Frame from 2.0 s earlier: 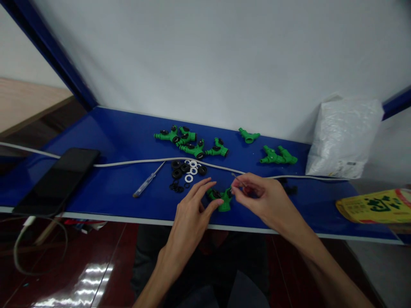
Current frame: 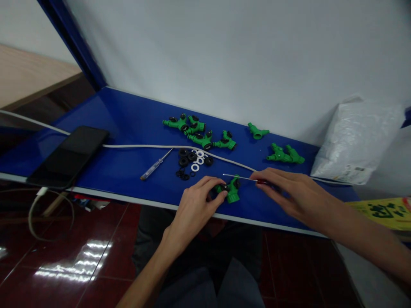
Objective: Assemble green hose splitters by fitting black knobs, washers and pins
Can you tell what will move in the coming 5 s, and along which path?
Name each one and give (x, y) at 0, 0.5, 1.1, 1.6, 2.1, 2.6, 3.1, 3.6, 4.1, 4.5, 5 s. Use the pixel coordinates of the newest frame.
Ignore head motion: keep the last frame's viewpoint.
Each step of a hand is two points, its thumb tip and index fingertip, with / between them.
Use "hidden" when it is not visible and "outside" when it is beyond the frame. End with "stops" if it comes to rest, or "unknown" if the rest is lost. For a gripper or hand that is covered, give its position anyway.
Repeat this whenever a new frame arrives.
green hose splitter: (231, 192) (230, 191) (231, 193) (232, 193) (232, 193) (232, 195) (234, 197) (234, 197) (237, 198) stops
red and clear handled screwdriver: (258, 181) (249, 183) hidden hidden hidden hidden hidden hidden hidden hidden hidden
right hand: (259, 188)/(248, 178) (267, 190)/(247, 184) (244, 184)/(234, 189) (233, 184)/(229, 184) (237, 186)/(228, 182) (246, 178)/(237, 180) (245, 180)/(237, 182) (251, 178)/(226, 175) (246, 181)/(239, 187) (250, 178)/(248, 178) (247, 180)/(237, 187)

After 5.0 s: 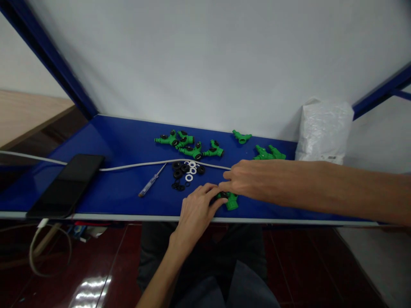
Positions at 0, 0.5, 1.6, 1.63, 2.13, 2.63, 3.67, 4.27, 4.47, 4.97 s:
green hose splitter: (231, 201) (231, 200) (231, 197) (231, 197) (229, 198) (228, 200) (228, 200) (226, 196) (228, 194) (224, 193)
red and clear handled screwdriver: hidden hidden (258, 192) (256, 192) (246, 191) (235, 180) hidden (239, 184) (241, 183) (245, 184)
left hand: (224, 200)/(224, 192) (225, 201)/(227, 192) (227, 199)/(226, 194) (227, 199)/(226, 194) (227, 200)/(227, 194) (226, 199)/(226, 194) (226, 201)/(227, 194) (219, 190)/(222, 191) (219, 189)/(221, 187) (189, 183)/(188, 182)
right hand: (234, 182)/(227, 190) (228, 180)/(230, 181) (260, 195)/(251, 192) (261, 195)/(250, 192) (265, 193)/(244, 196) (236, 198)/(240, 201) unknown

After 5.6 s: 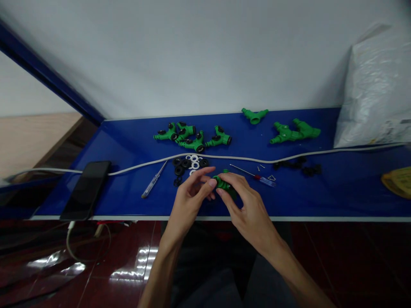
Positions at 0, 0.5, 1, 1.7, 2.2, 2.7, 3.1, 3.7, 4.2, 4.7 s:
green hose splitter: (224, 184) (225, 192) (223, 192) (225, 192) (221, 193) (222, 187) (226, 197) (225, 200) (199, 191) (171, 199)
thin black O-ring: (214, 180) (219, 187) (224, 196) (209, 201) (205, 205) hidden hidden hidden hidden hidden
thin black O-ring: hidden hidden hidden (184, 184) (220, 170) (224, 171) (227, 176) (226, 184) (191, 185) hidden
left hand: (215, 181)/(215, 173) (222, 187)/(226, 182) (220, 187)/(223, 186) (184, 186)/(185, 182) (222, 169)/(221, 168) (224, 170)/(226, 167) (228, 177)/(228, 176) (226, 177)/(227, 183) (208, 191)/(204, 180) (165, 188)/(179, 179)
right hand: (220, 190)/(215, 180) (227, 185)/(217, 187) (230, 190)/(218, 190) (215, 195)/(220, 186) (210, 201)/(228, 173) (221, 183)/(223, 165) (232, 174)/(219, 180) (234, 178)/(223, 187) (223, 176)/(206, 175) (198, 180)/(193, 183)

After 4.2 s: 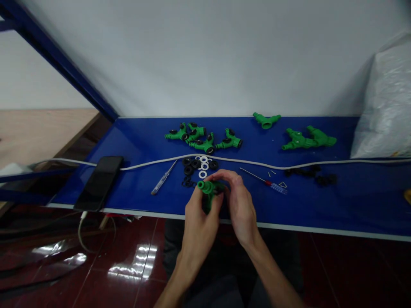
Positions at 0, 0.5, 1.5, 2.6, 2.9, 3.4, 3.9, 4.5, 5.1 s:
green hose splitter: (209, 192) (182, 198) (216, 187) (200, 185) (202, 185) (215, 188) (220, 188) (228, 191) (212, 201)
white washer: (202, 175) (204, 179) (222, 181) (202, 179) (203, 179) hidden hidden hidden hidden
black threaded adapter: (214, 165) hidden hidden (214, 166) (223, 163) (224, 184) (231, 187) (244, 193) (231, 204)
left hand: (218, 193)/(214, 181) (177, 186)/(190, 179) (218, 173)/(224, 169) (198, 173)/(205, 174) (199, 173)/(206, 169) (214, 174)/(215, 169) (222, 178)/(218, 168) (225, 174)/(222, 167) (219, 193)/(207, 176)
right hand: (235, 178)/(217, 176) (208, 181)/(202, 184) (233, 199)/(221, 187) (215, 170)/(206, 165) (223, 169)/(219, 163) (237, 189)/(221, 187) (237, 192)/(230, 192) (242, 189)/(244, 204) (228, 194)/(234, 213)

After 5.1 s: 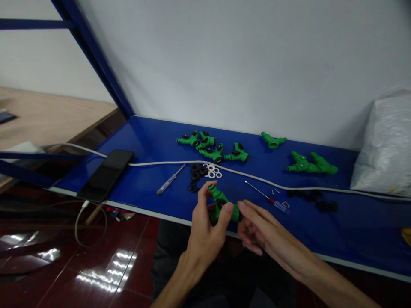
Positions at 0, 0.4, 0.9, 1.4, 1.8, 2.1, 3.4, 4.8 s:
green hose splitter: (222, 208) (203, 209) (207, 203) (218, 203) (219, 201) (217, 203) (222, 202) (229, 213)
black threaded adapter: (239, 214) (215, 207) (219, 198) (227, 197) (228, 197) (226, 198) (235, 205) (244, 226)
white washer: hidden (218, 174) (232, 187) (229, 197) (230, 196) (228, 198) (239, 205) hidden
left hand: (230, 200)/(218, 183) (194, 190)/(202, 189) (201, 182)/(210, 183) (215, 183)/(221, 183) (218, 182)/(224, 182) (214, 182)/(221, 181) (217, 185)/(221, 179) (226, 200)/(221, 178)
right hand: (238, 203)/(241, 223) (220, 180)/(217, 176) (232, 193)/(230, 191) (239, 207)/(227, 201) (242, 214)/(231, 206) (241, 215)/(230, 204) (253, 230)/(240, 216) (246, 220)/(236, 228)

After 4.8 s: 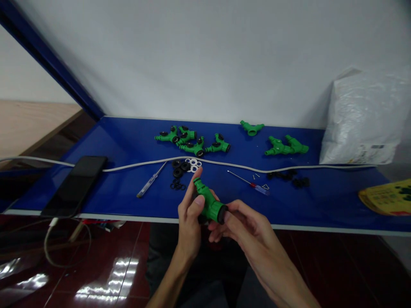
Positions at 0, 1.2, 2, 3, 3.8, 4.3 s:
green hose splitter: (209, 204) (243, 148) (212, 140) stops
green hose splitter: (252, 128) (252, 128) (245, 130) (224, 194) stops
left hand: (203, 193)/(200, 171) (225, 188)/(228, 176) (226, 190)/(231, 184) (231, 211)/(223, 183) (231, 209)/(228, 189) (230, 207)/(227, 190)
right hand: (222, 209)/(215, 218) (246, 144)/(251, 145) (246, 133)/(244, 126) (268, 180)/(266, 178) (250, 193)/(254, 186) (248, 188)/(246, 183)

